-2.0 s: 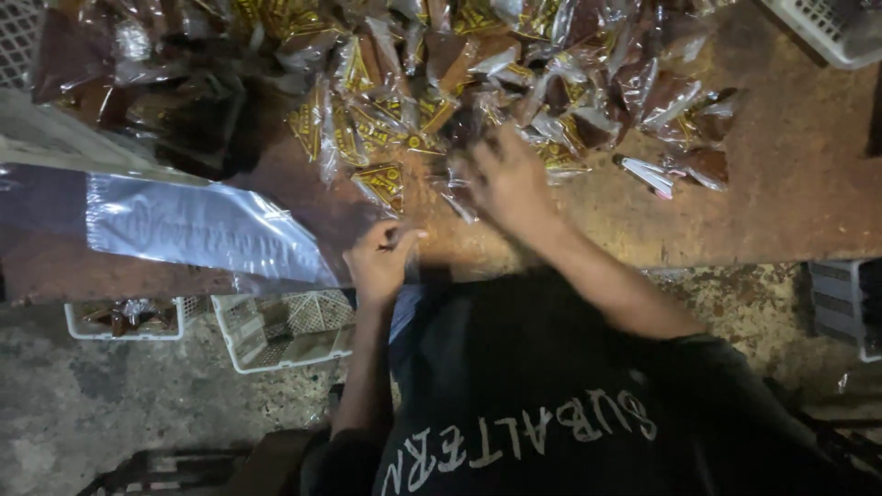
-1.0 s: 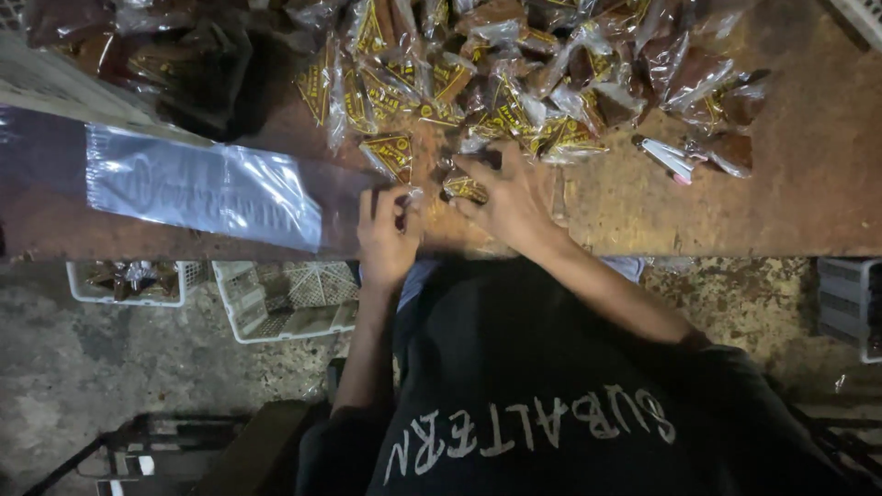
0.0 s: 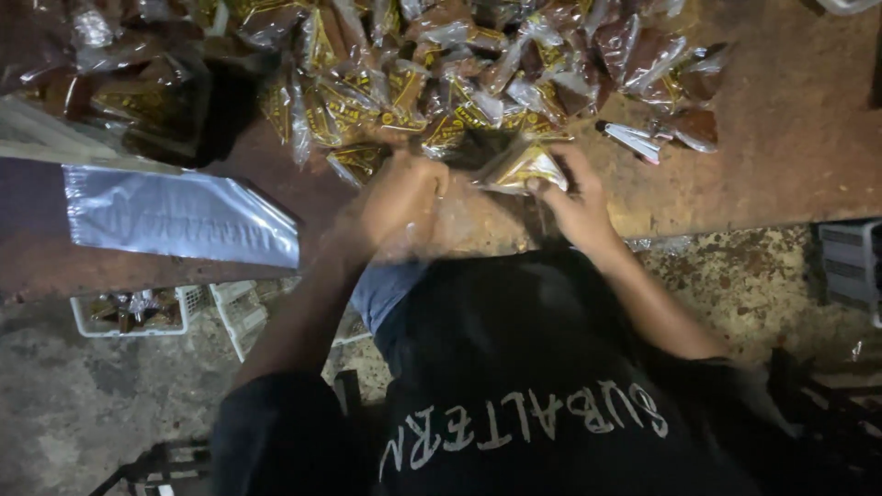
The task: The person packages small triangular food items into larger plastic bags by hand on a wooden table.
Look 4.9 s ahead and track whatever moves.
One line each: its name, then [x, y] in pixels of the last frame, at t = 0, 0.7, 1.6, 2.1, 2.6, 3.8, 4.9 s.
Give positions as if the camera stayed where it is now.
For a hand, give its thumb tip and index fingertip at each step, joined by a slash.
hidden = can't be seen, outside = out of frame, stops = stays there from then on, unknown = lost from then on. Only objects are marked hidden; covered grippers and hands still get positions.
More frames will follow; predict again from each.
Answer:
clear plastic bag: [430, 225] [435, 232] [422, 194] [422, 194] [423, 209] [417, 199] [396, 210]
triangular brown food packet: [524, 168] [446, 225] [415, 212] [415, 214] [415, 216] [413, 223] hidden
triangular brown food packet: hidden hidden [473, 162] [505, 130] [502, 162] [427, 183] hidden
left hand: [442, 188]/[448, 190] [455, 200]/[450, 165] [416, 74]/[399, 54] [494, 94]/[482, 143] [415, 185]/[405, 172] [440, 150]/[447, 126] [493, 131]/[484, 121]
right hand: [522, 184]/[541, 150] [450, 215]/[441, 202] [483, 182]/[475, 148] [493, 156]/[511, 99] [495, 163]/[493, 129] [440, 198]/[430, 183] [543, 92]/[548, 54]

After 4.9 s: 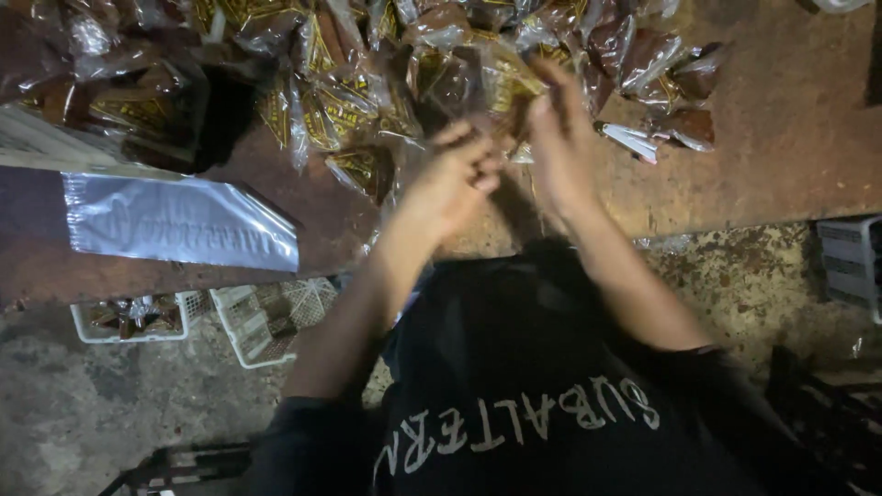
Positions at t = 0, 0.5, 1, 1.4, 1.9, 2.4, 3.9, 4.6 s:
clear plastic bag: [393, 214] [412, 217] [409, 220] [404, 216] [409, 210] [394, 202] [399, 192] [386, 207]
triangular brown food packet: [510, 94] [512, 198] [511, 168] [462, 134] [425, 191] [405, 183] [404, 180] hidden
left hand: [489, 134]/[480, 123] [436, 140]/[420, 149] [438, 162]/[421, 165] [415, 188]/[406, 184] [431, 165]/[428, 135] [400, 130]/[426, 90] [412, 66]/[402, 87] [550, 96]/[524, 102]
right hand: [538, 96]/[543, 56] [508, 232]/[496, 199] [527, 181]/[542, 148] [476, 147]/[486, 111] [433, 177]/[430, 151] [484, 117]/[462, 76] [511, 223]/[509, 206] [534, 176]/[566, 167]

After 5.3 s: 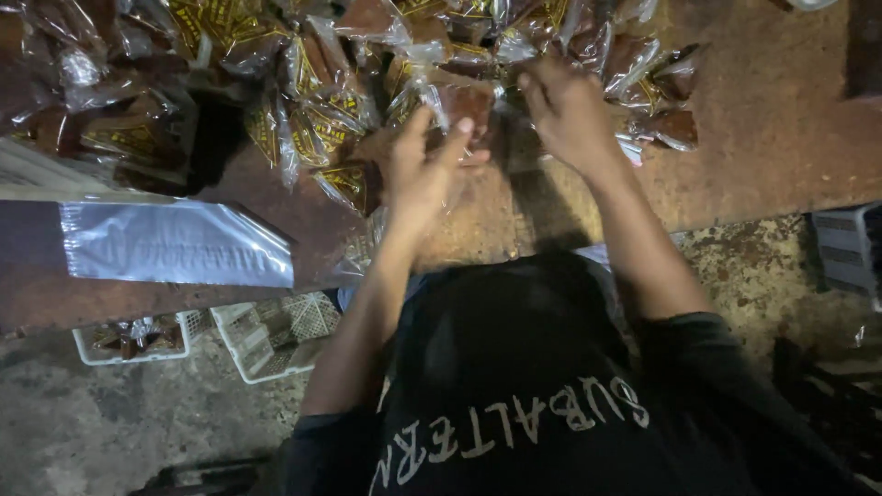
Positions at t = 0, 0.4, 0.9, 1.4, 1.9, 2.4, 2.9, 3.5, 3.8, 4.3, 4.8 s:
clear plastic bag: [375, 227] [375, 227] [375, 227] [416, 223] [422, 222] [401, 224] [439, 206] [427, 190] [412, 181] [426, 193] [426, 193]
triangular brown food packet: [462, 107] [444, 125] [483, 143] [536, 156] [518, 162] [455, 155] hidden hidden hidden hidden hidden
triangular brown food packet: hidden hidden hidden hidden hidden hidden hidden hidden hidden [565, 59] [589, 103]
left hand: [470, 125]/[435, 101] [439, 133]/[411, 108] [447, 130]/[469, 107] [448, 151]/[446, 152] [434, 160]/[430, 140] [440, 160]/[443, 156] [481, 168]/[467, 113] [454, 209]/[456, 157] [458, 188]/[447, 142] [339, 32]/outside unknown
right hand: [550, 95]/[529, 97] [555, 130]/[540, 123] [484, 161]/[481, 115] [534, 197]/[539, 169] [520, 151]/[508, 130] [453, 164]/[443, 136] [472, 170]/[466, 172] [464, 176]/[456, 180] [545, 14]/[549, 19] [570, 61]/[581, 25] [565, 107]/[576, 80]

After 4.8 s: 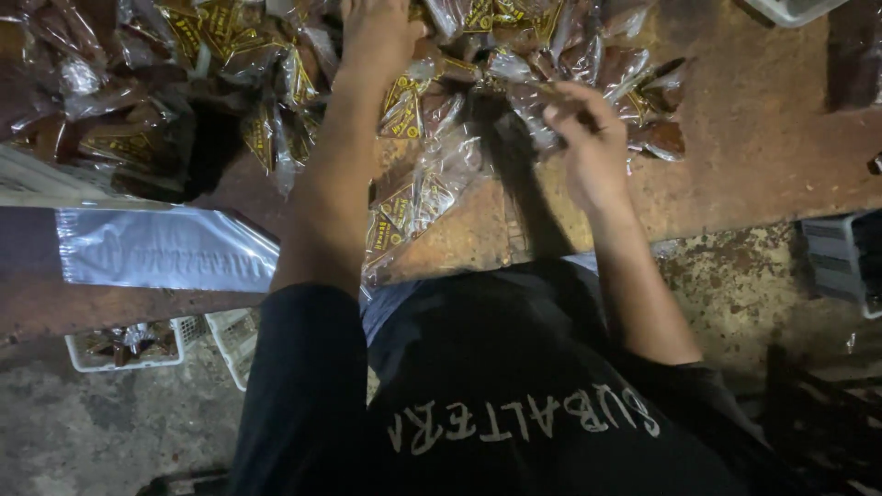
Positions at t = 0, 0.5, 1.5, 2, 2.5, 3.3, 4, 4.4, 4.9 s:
clear plastic bag: [420, 200] [420, 200] [420, 200] [437, 196] [427, 203] [418, 162] [425, 194] [427, 176] [428, 168]
triangular brown food packet: [572, 110] [550, 81] [541, 160] [522, 192] [471, 145] [443, 150] hidden hidden hidden
triangular brown food packet: hidden [360, 108] [519, 142] [517, 183] [460, 153] hidden hidden hidden hidden
right hand: [549, 114]/[558, 87] [542, 63]/[538, 56] [515, 174]/[538, 140] [539, 218]/[557, 181] [467, 181]/[468, 156] [458, 229]/[462, 169] [497, 166]/[530, 163] [531, 176]/[525, 179] [461, 172]/[470, 154]

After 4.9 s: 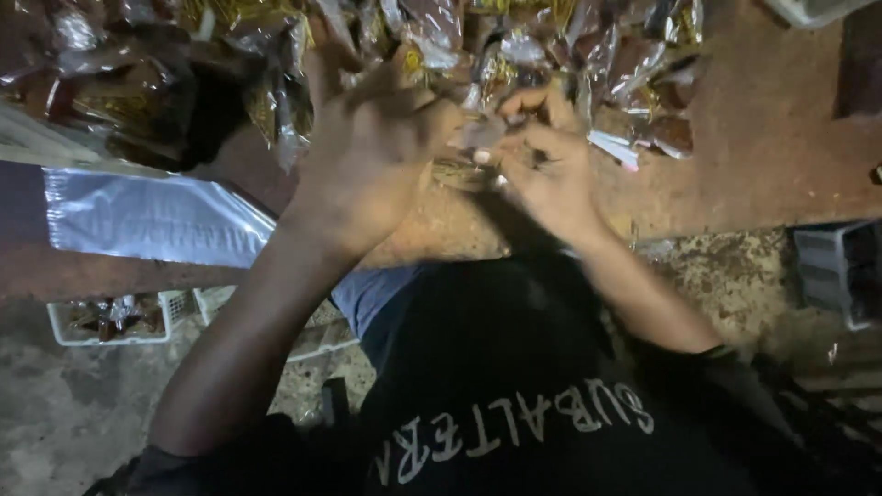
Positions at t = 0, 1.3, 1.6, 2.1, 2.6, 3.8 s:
clear plastic bag: [471, 145] [408, 158] [419, 180] [472, 167] [473, 199] [496, 188]
left hand: [433, 136]/[443, 138] [419, 144]/[367, 106] [420, 155]/[387, 157] [500, 188]/[444, 96] [489, 203]/[485, 158] [507, 187]/[504, 169]
right hand: [484, 160]/[494, 142] [448, 170]/[472, 194] [439, 192]/[481, 194] [487, 148]/[520, 123] [487, 193]/[487, 162] [592, 184]/[635, 158]

